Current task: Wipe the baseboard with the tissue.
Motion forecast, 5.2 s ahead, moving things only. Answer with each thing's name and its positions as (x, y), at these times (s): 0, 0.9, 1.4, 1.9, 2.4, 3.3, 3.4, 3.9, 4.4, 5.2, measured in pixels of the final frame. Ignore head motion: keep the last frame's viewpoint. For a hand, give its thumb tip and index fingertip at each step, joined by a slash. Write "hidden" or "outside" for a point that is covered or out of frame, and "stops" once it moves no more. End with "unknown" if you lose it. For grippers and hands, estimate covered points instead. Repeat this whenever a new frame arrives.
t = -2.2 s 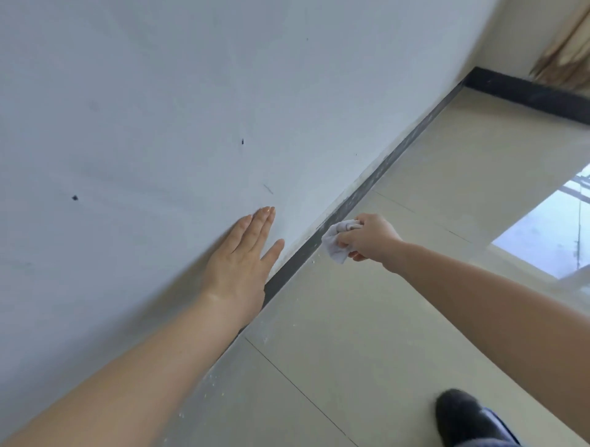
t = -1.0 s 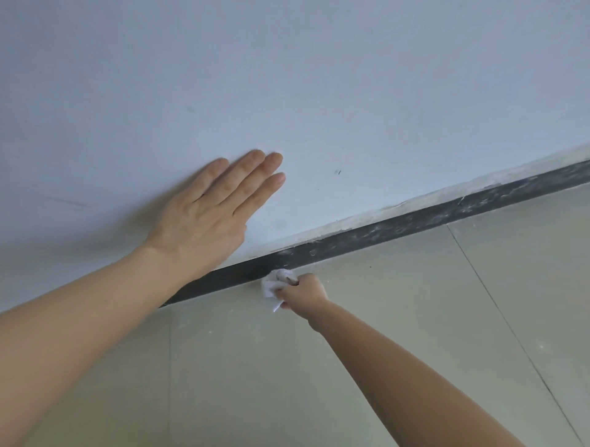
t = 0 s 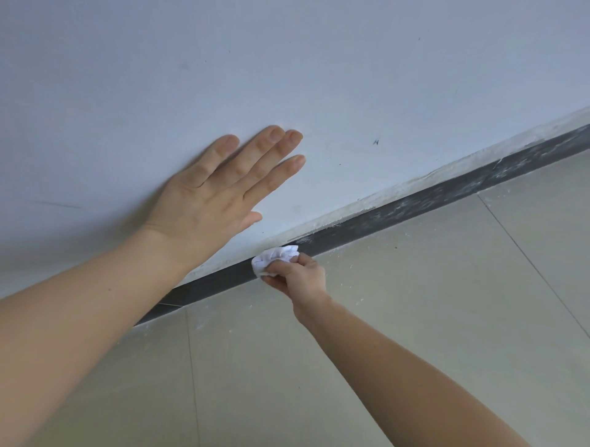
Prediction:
crumpled white tissue: (273, 258) (341, 238) (247, 270) (281, 276) (294, 274) (228, 294) (198, 306) (325, 244) (360, 242) (197, 304)
right hand: (264, 272)/(269, 264) (337, 246)/(340, 237) (243, 279)/(244, 270) (275, 286)/(276, 276) (284, 279)/(289, 271) (225, 305)/(228, 295) (194, 309)/(202, 303) (326, 248)/(326, 241) (359, 252)/(359, 241) (202, 305)/(206, 309)

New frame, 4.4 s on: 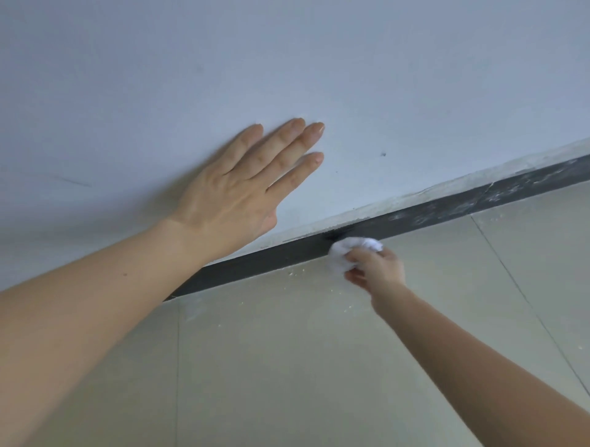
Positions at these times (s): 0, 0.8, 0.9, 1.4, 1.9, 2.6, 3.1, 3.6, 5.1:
crumpled white tissue: (352, 250) (190, 296) (186, 296) (200, 306) (299, 271) (209, 288) (187, 295) (218, 289) (441, 223)
left hand: (269, 186)/(320, 145) (70, 278)/(56, 227) (70, 278)/(56, 227) (81, 277)/(56, 226) (168, 244)/(156, 197) (119, 238)/(121, 201) (128, 239)/(121, 199) (135, 249)/(122, 200) (342, 154)/(376, 96)
right hand: (350, 259)/(351, 249) (194, 296)/(198, 301) (192, 293)/(190, 298) (200, 306)/(202, 310) (303, 266)/(298, 274) (201, 285)/(209, 280) (184, 292)/(181, 294) (215, 287)/(218, 290) (439, 241)/(425, 219)

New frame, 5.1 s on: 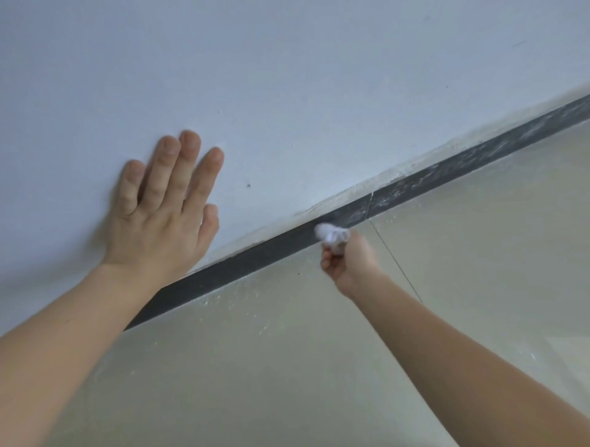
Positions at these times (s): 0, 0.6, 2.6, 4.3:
crumpled white tissue: (333, 236) (326, 257) (412, 211) (443, 198)
left hand: (202, 192)/(206, 139) (217, 200)/(213, 144) (321, 158)/(356, 103) (329, 170)/(363, 104)
right hand: (333, 254)/(318, 234) (332, 254)/(320, 256) (415, 204)/(422, 205) (453, 192)/(454, 188)

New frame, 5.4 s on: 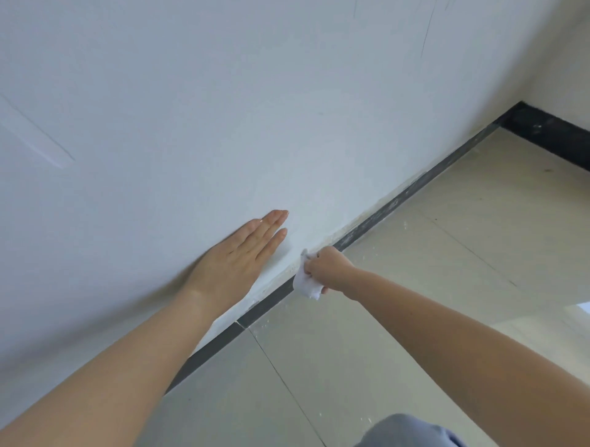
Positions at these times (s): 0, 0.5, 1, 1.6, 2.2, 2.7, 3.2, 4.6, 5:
crumpled white tissue: (307, 277) (313, 280) (312, 284) (340, 282) (285, 329) (319, 270) (309, 276) (268, 316) (322, 270)
right hand: (313, 281)/(309, 280) (317, 272)/(318, 278) (314, 274)/(317, 280) (336, 275)/(346, 280) (287, 328)/(284, 327) (327, 274)/(323, 269) (313, 276)/(306, 272) (278, 316)/(269, 311) (331, 274)/(318, 269)

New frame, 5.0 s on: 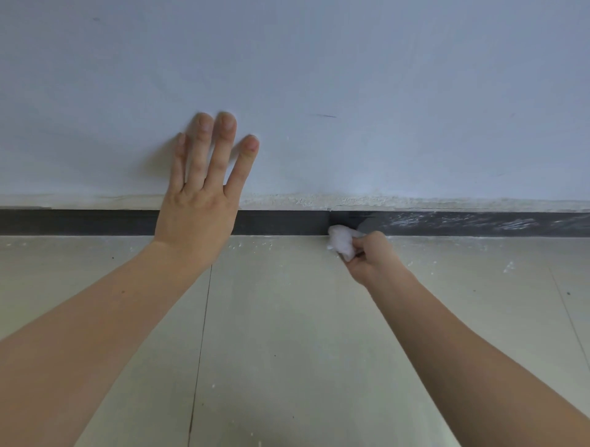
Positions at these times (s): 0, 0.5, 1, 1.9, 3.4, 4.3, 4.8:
crumpled white tissue: (344, 241) (344, 243) (455, 236) (341, 248) (475, 251) (462, 239) (437, 244)
left hand: (213, 178)/(242, 126) (236, 209)/(241, 134) (252, 224)/(241, 138) (251, 233)/(245, 148) (473, 130)/(565, 100) (477, 130)/(559, 103) (472, 135)/(558, 107)
right hand: (350, 252)/(340, 236) (351, 253)/(348, 242) (463, 243)/(455, 234) (349, 248)/(344, 243) (491, 244)/(488, 239) (473, 228)/(483, 227) (447, 244)/(446, 237)

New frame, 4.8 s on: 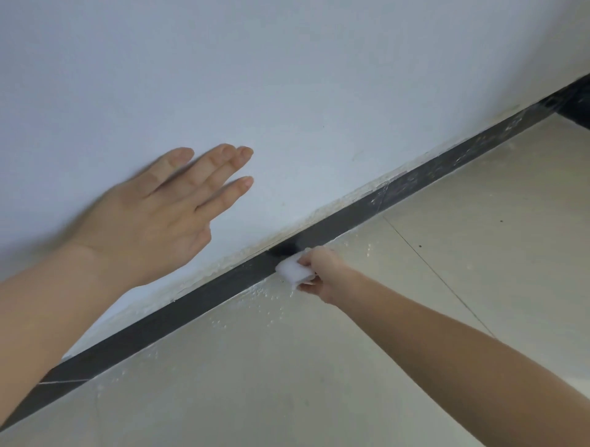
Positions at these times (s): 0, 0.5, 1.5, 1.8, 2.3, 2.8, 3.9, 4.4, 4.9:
crumpled white tissue: (295, 269) (365, 211) (350, 233) (416, 195) (399, 195) (385, 200) (375, 214) (400, 199) (477, 160)
left hand: (208, 205)/(246, 161) (217, 221)/(251, 165) (348, 141)/(392, 99) (347, 140)/(391, 96) (345, 142)/(389, 100) (381, 124)/(430, 75) (374, 123)/(426, 77) (407, 134)/(450, 97) (426, 114)/(466, 73)
right hand: (302, 265)/(299, 259) (369, 200)/(374, 193) (359, 218)/(360, 213) (411, 197)/(409, 198) (402, 208)/(410, 191) (389, 209)/(398, 192) (375, 217)/(373, 202) (403, 203)/(400, 196) (473, 163)/(474, 159)

